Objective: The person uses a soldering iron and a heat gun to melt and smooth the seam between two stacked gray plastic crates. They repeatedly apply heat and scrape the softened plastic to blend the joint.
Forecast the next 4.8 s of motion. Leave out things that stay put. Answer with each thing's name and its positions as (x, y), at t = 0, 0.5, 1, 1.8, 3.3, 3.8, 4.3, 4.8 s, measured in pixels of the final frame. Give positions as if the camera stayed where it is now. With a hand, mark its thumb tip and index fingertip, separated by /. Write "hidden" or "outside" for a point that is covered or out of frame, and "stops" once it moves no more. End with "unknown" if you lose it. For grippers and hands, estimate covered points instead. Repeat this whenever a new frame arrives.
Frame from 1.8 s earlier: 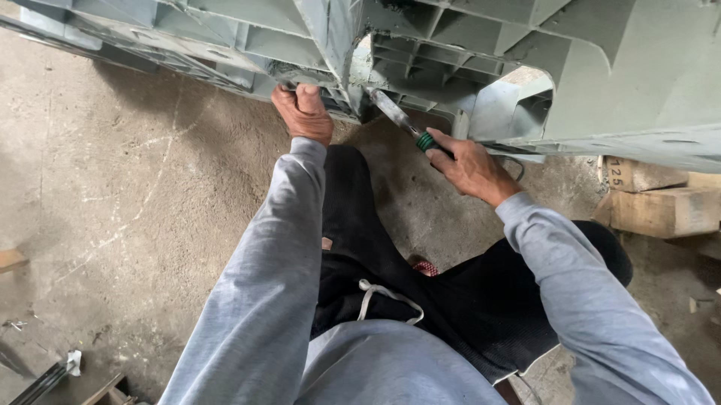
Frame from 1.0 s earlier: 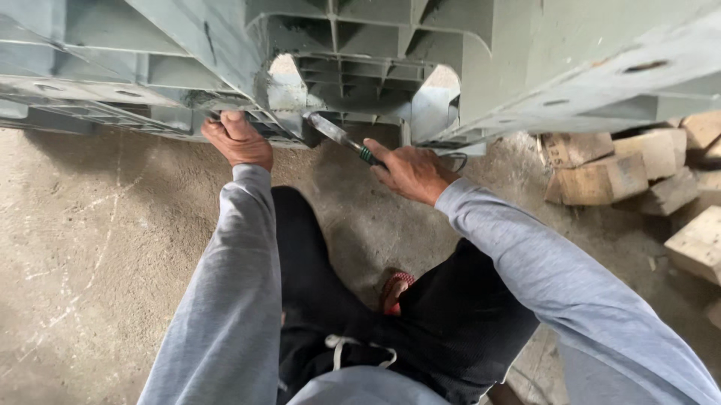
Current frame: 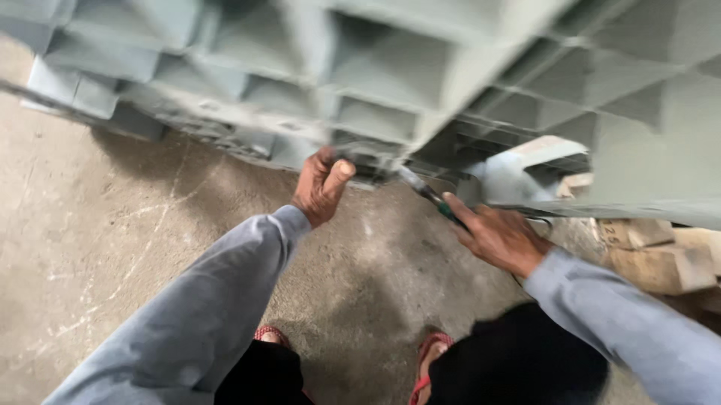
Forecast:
soldering iron with green and black handle: (439, 202) (503, 249) (368, 234) (326, 223) (325, 210) (330, 212) (331, 212) (315, 212)
left hand: (352, 158)/(348, 167) (366, 262)/(375, 271) (329, 272)/(379, 274) (329, 253)/(347, 248) (325, 233)/(327, 246) (329, 232)/(329, 241) (333, 234)/(331, 243) (315, 236)/(311, 236)
right hand: (458, 233)/(450, 192) (513, 279)/(520, 249) (384, 284)/(383, 235) (330, 300)/(359, 243) (420, 126)/(444, 138) (404, 133)/(420, 99) (407, 142)/(420, 122) (396, 139)/(412, 118)

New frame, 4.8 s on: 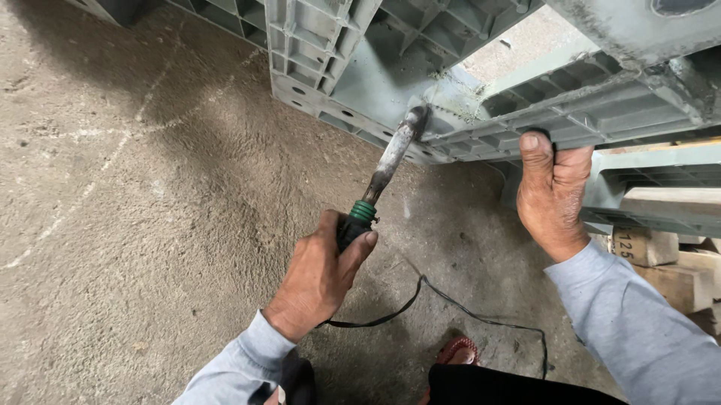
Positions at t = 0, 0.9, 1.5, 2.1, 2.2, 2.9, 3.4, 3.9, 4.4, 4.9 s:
soldering iron with green and black handle: (366, 204) (361, 203) (346, 165) (343, 157) (344, 158) (350, 177) (342, 197) (345, 201) stops
left hand: (370, 237)/(351, 233) (364, 237)/(350, 237) (339, 202)/(333, 200) (334, 192)/(321, 195) (334, 195)/(325, 194) (347, 217)/(335, 208) (340, 231)/(329, 238) (347, 233)/(331, 243) (347, 232)/(332, 242) (352, 234)/(339, 229)
right hand: (530, 134)/(544, 111) (526, 140)/(540, 121) (526, 138)/(539, 119) (523, 135)/(536, 122) (524, 135)/(537, 120) (525, 137)/(536, 123) (521, 134)/(534, 123) (526, 143)/(537, 136) (527, 137)/(538, 136) (528, 138)/(544, 120)

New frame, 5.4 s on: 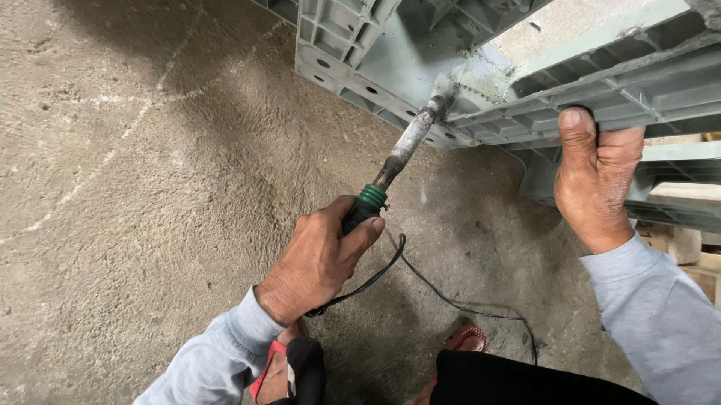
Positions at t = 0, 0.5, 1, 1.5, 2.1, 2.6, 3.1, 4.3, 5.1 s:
soldering iron with green and black handle: (377, 189) (378, 190) (379, 192) (384, 196) (327, 262) (212, 222) (162, 230) hidden hidden
left hand: (380, 224)/(366, 233) (381, 228)/(367, 232) (384, 228)/(363, 220) (389, 224)/(368, 214) (344, 287)/(334, 282) (247, 238)/(227, 247) (216, 241)/(190, 259) outside outside
right hand: (571, 119)/(587, 96) (571, 117)/(586, 95) (566, 116)/(576, 102) (564, 108)/(566, 103) (572, 118)/(579, 106) (567, 116)/(576, 101) (539, 109)/(545, 121) outside (671, 281)/(657, 270)

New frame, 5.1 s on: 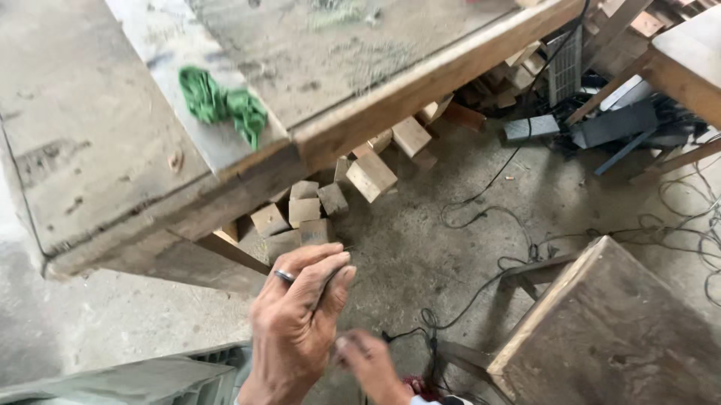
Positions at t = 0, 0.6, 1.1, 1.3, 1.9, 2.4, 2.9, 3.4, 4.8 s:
red heat gun: hidden (382, 143) (341, 184) (325, 335) outside outside outside outside outside
left hand: (348, 274)/(343, 254) (310, 235)/(300, 238) (223, 179)/(217, 165) (122, 252)/(116, 245) outside outside outside outside outside
right hand: (340, 339)/(333, 340) (410, 158)/(413, 129) (343, 247)/(356, 232) outside outside outside outside outside outside

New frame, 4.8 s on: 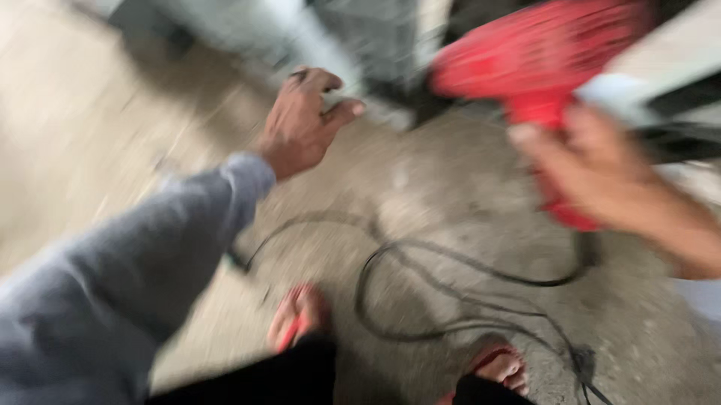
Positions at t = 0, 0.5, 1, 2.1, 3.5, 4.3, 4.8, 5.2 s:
soldering iron with green and black handle: (208, 231) (208, 231) (178, 217) (306, 215) (371, 202) (362, 175) (369, 172) (372, 169)
red heat gun: (535, 62) (456, 76) hidden (516, 88) (516, 65) (517, 73) (506, 60) (503, 58)
left hand: (353, 107)/(326, 90) (249, 243)/(240, 271) (217, 229)/(214, 229) (280, 246)/(257, 237) (352, 234)/(313, 236) (340, 210)/(303, 199) (342, 207)/(311, 191) (343, 204)/(313, 192)
right hand: (509, 142)/(510, 135) (470, 139)/(474, 135) unknown

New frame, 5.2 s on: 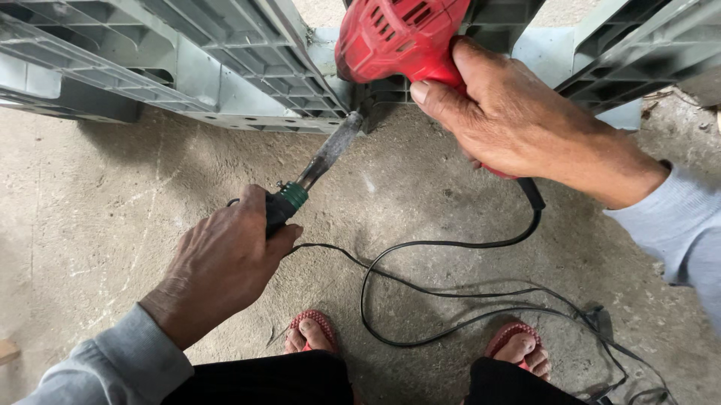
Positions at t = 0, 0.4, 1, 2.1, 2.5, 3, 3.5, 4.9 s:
red heat gun: (403, 40) (401, 41) (390, 29) (416, 42) (413, 52) (412, 50) (414, 52) (421, 37)
right hand: (419, 98)/(428, 85) (411, 96)/(435, 83) (408, 81)/(436, 81) (429, 84)/(453, 91) (429, 94)/(456, 101) (429, 89)/(456, 100) (430, 89)/(455, 100) (435, 64)/(449, 67)

